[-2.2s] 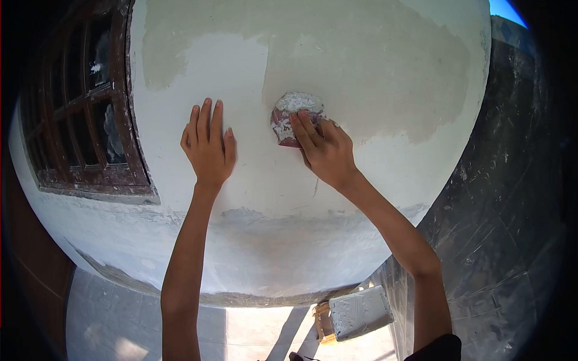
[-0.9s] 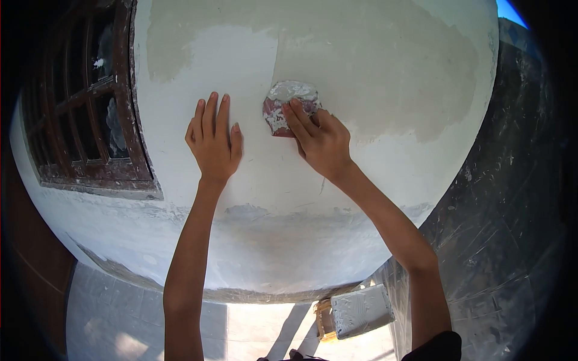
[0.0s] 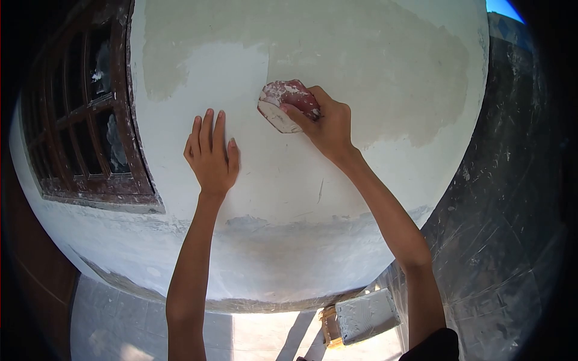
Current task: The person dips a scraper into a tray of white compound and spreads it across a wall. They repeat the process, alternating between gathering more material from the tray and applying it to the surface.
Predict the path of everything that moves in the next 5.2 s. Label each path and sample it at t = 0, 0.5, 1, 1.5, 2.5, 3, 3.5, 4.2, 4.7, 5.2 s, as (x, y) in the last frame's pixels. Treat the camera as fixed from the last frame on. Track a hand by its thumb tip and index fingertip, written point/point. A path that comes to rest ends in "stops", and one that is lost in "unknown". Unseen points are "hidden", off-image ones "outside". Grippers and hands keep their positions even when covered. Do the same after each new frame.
red plastic scraper: (287, 106) (358, 79) (296, 80) (340, 62) (326, 80) (321, 82) (400, 72) (380, 39) (390, 54) (301, 96)
right hand: (285, 106)/(302, 102) (356, 75)/(371, 95) (293, 79)/(321, 86) (347, 55)/(349, 68) (325, 79)/(347, 94) (323, 80)/(332, 89) (404, 67)/(403, 87) (381, 32)/(382, 51) (392, 49)/(397, 71) (298, 96)/(318, 107)

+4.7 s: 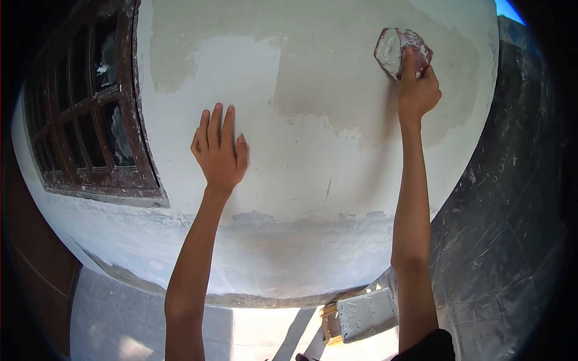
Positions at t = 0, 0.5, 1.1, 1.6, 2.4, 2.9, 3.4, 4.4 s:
red plastic scraper: (403, 53) (312, 92) (358, 71) (411, 88) (411, 60) (362, 52) (318, 86) (409, 64)
right hand: (405, 48)/(409, 70) (309, 92)/(329, 104) (364, 67)/(361, 74) (416, 85)/(413, 95) (417, 54)/(415, 65) (366, 48)/(376, 68) (317, 87)/(336, 97) (414, 60)/(414, 77)

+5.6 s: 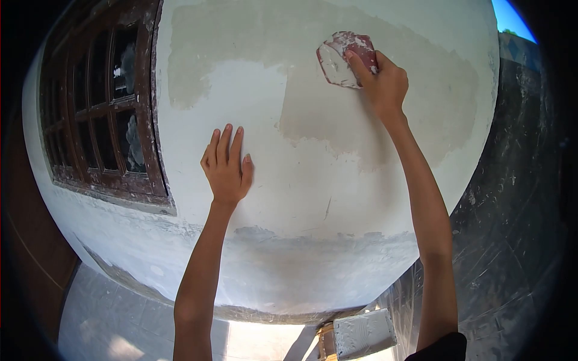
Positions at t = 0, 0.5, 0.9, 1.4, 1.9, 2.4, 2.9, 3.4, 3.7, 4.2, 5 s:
red plastic scraper: (346, 60) (339, 104) (421, 133) (430, 228) (417, 288) (386, 326) (376, 334) (371, 335) (360, 347) (356, 348) (361, 344)
left hand: (243, 156)/(238, 129) (243, 156)/(240, 129) (247, 157)/(242, 131) (319, 232)/(318, 207) (370, 302)/(371, 288) (350, 346)/(343, 334) (352, 360)/(333, 347) stops
right hand: (348, 56)/(364, 71) (334, 106)/(352, 117) (429, 127)/(424, 137) (445, 223)/(438, 220) (426, 281)/(421, 284) (387, 326)/(389, 326) (376, 334)/(380, 333) (370, 338)/(372, 338) (364, 349)/(365, 347) (358, 346)/(357, 344) (360, 339)/(359, 340)

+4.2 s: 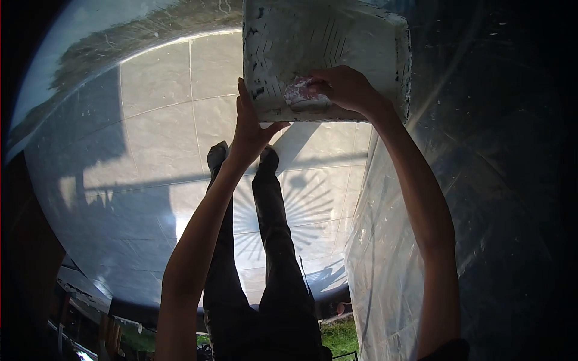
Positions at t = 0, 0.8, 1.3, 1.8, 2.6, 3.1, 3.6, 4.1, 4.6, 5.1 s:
red plastic scraper: (304, 90) (322, 82) (355, 46) hidden hidden hidden hidden hidden hidden hidden
left hand: (288, 124)/(238, 78) (286, 125)/(239, 80) (271, 104)/(218, 53) unknown
right hand: (312, 86)/(311, 79) (320, 68)/(319, 68) (359, 24)/(343, 35) unknown

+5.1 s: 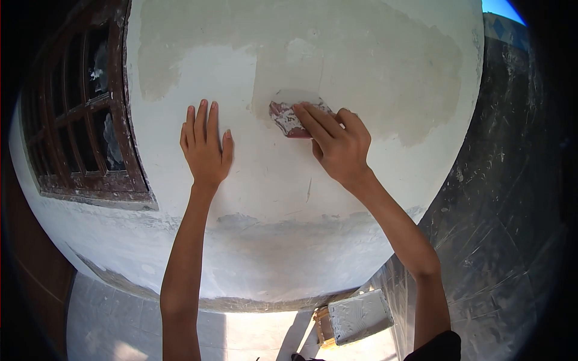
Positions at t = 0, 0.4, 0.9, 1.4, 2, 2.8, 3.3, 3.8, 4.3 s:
red plastic scraper: (299, 114) (298, 79) (301, 36) (296, 120) (299, 154) (291, 133) (391, 61) (335, 92) (304, 73)
right hand: (319, 126)/(302, 108) (313, 98)/(300, 80) (321, 48)/(302, 30) (316, 127)/(297, 114) (318, 159)/(300, 144) (290, 143)/(290, 127) (395, 60)/(394, 70) (345, 94)/(349, 102) (311, 71)/(324, 76)

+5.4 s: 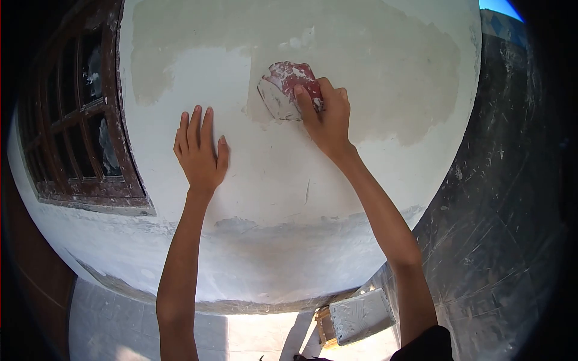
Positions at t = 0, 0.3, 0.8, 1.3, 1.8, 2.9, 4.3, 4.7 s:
red plastic scraper: (289, 90) (384, 81) (322, 80) (281, 70) (331, 72) (357, 74) (404, 200) (386, 274)
right hand: (294, 91)/(306, 98) (393, 79)/(390, 92) (329, 80)/(338, 89) (289, 69)/(302, 76) (341, 71)/(343, 81) (366, 72)/(367, 81) (405, 190)/(400, 194) (391, 275)/(392, 272)

